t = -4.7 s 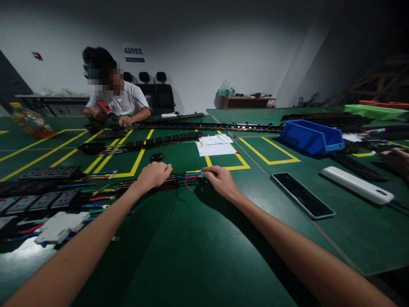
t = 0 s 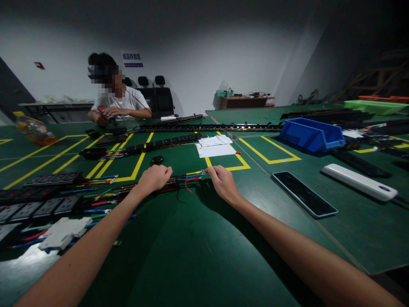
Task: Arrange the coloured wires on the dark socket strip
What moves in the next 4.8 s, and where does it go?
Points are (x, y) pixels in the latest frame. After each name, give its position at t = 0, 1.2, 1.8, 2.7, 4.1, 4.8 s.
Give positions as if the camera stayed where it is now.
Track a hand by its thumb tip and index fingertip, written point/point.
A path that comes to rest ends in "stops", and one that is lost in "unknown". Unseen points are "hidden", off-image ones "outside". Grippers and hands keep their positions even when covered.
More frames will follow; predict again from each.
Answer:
right hand: (209, 168)/(206, 176) (206, 171)/(205, 176) (208, 171)/(206, 177) (208, 170)/(204, 173) (208, 174)/(203, 173) (207, 177)/(198, 166)

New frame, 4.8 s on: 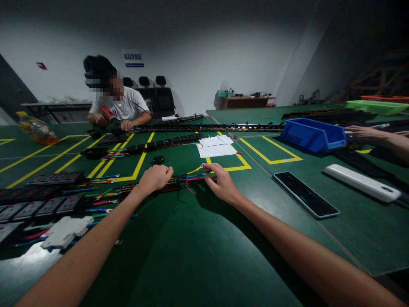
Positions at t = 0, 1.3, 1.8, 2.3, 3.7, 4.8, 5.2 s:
right hand: (207, 177)/(199, 166) (207, 172)/(204, 176) (207, 174)/(202, 174) (207, 175)/(201, 170) (209, 176)/(203, 173) stops

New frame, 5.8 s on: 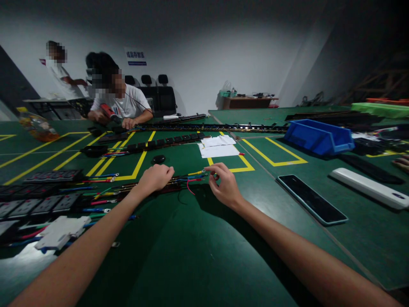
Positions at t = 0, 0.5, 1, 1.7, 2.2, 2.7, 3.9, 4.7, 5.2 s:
left hand: (174, 168)/(168, 181) (174, 168)/(167, 181) (174, 168)/(167, 181) (173, 168)/(167, 181) (173, 168)/(167, 182) (173, 168)/(167, 182) (173, 168)/(168, 181) (171, 163)/(161, 171) (159, 146)/(162, 155)
right hand: (211, 177)/(203, 171) (211, 179)/(204, 175) (208, 178)/(202, 167) (210, 173)/(208, 179) (211, 168)/(207, 172) (209, 170)/(203, 169) (209, 171)/(203, 167) (211, 172)/(206, 174) (211, 172)/(206, 174)

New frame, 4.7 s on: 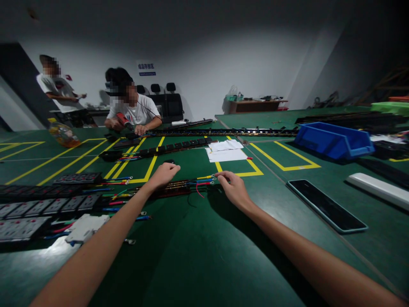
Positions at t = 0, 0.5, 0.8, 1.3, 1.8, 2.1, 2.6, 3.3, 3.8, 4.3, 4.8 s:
left hand: (181, 167)/(171, 174) (170, 150)/(173, 159) (173, 153)/(175, 160) (171, 157)/(173, 172) (162, 168)/(168, 186) (162, 173)/(170, 189) (189, 199)/(185, 201) (191, 204)/(182, 182) stops

